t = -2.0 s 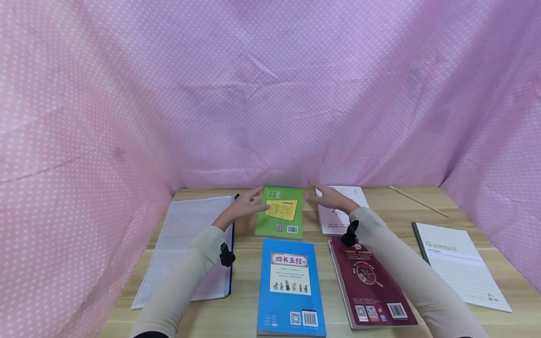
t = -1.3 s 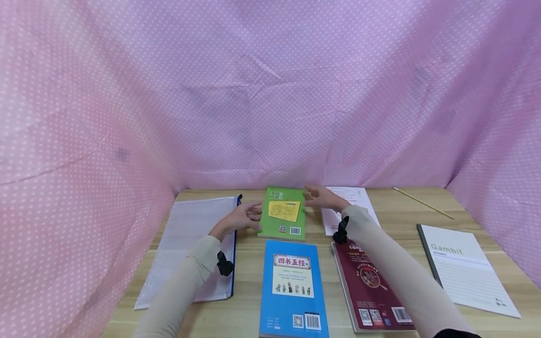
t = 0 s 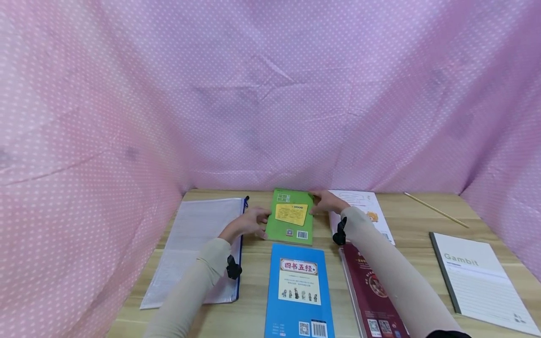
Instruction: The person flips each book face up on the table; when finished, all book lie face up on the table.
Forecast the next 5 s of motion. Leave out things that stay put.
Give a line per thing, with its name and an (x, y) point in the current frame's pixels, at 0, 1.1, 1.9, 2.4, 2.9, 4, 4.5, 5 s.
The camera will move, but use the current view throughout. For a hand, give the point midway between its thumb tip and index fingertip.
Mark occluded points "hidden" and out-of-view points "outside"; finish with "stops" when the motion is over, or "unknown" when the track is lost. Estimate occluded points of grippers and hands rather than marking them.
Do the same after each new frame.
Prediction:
left hand: (267, 226) (267, 226) (269, 227) (269, 228) (270, 228) (272, 229) (275, 229) (278, 229)
right hand: (307, 202) (308, 204) (308, 199) (309, 194) (310, 195) (310, 192) (309, 188) (307, 186)

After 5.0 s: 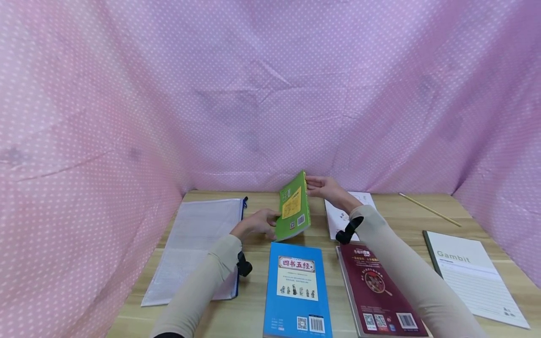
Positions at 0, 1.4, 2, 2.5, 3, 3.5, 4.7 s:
green book: (292, 206) (293, 204) (290, 204) (289, 203) (286, 203) (282, 204) (273, 204)
left hand: (277, 228) (283, 224) (284, 216) (285, 209) (282, 198) (278, 191) (266, 188)
right hand: (304, 186) (299, 186) (296, 187) (292, 190) (287, 194) (283, 198) (276, 206)

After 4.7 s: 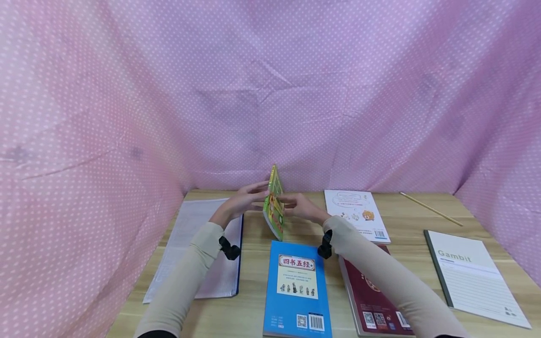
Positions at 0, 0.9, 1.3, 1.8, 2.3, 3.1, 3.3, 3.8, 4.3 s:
green book: (274, 203) (269, 204) (267, 204) (265, 205) (265, 206) (272, 209) (274, 209) (277, 210) (281, 211)
left hand: (266, 188) (257, 190) (253, 192) (249, 194) (247, 198) (251, 203) (252, 205) (255, 207) (259, 210)
right hand: (276, 205) (277, 211) (277, 214) (278, 216) (278, 218) (285, 219) (288, 219) (292, 219) (296, 219)

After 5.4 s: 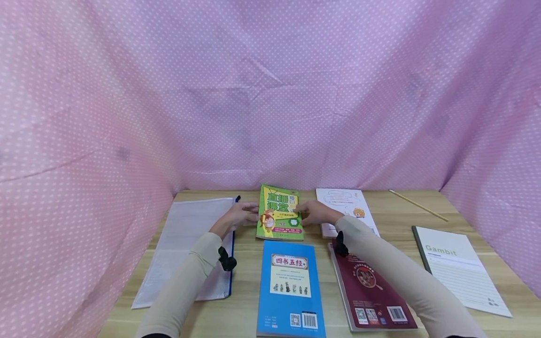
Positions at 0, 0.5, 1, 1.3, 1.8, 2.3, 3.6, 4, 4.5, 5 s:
left hand: (258, 212) (259, 214) (259, 214) (258, 214) (258, 215) (257, 216) (277, 203) (298, 204) (312, 212) (320, 218)
right hand: (295, 219) (297, 218) (296, 218) (296, 217) (296, 217) (295, 217) (317, 204) (339, 202) (356, 206) (361, 211)

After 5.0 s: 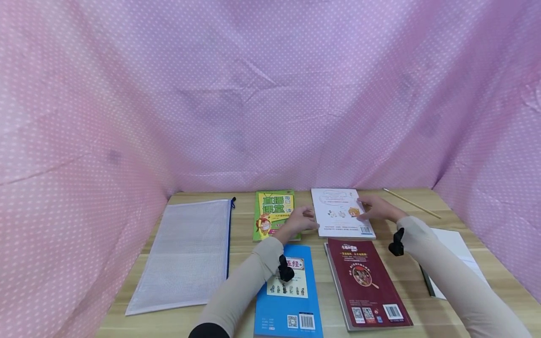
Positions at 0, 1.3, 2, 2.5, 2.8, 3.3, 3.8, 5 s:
white book with cartoon illustrations: (341, 212) (341, 212) (339, 212) (339, 211) (339, 210) (339, 210) (339, 208) (336, 201)
right hand: (356, 210) (358, 209) (357, 209) (357, 207) (358, 207) (359, 205) (360, 199) (352, 184)

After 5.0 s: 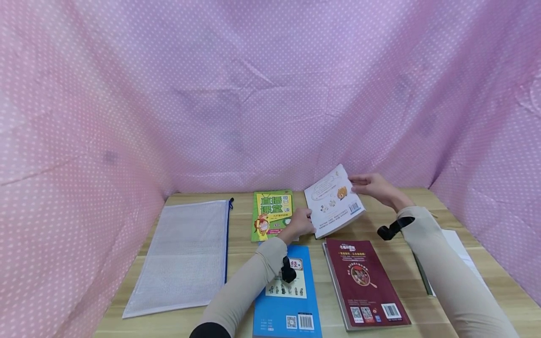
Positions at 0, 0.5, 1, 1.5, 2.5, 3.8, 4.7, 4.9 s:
white book with cartoon illustrations: (334, 201) (332, 200) (332, 199) (331, 199) (325, 198) (317, 198) (310, 199) (308, 199)
left hand: (311, 228) (310, 227) (315, 225) (319, 219) (324, 210) (316, 189) (304, 181) (302, 181)
right hand: (350, 184) (348, 182) (344, 180) (344, 179) (336, 181) (322, 185) (310, 194) (308, 197)

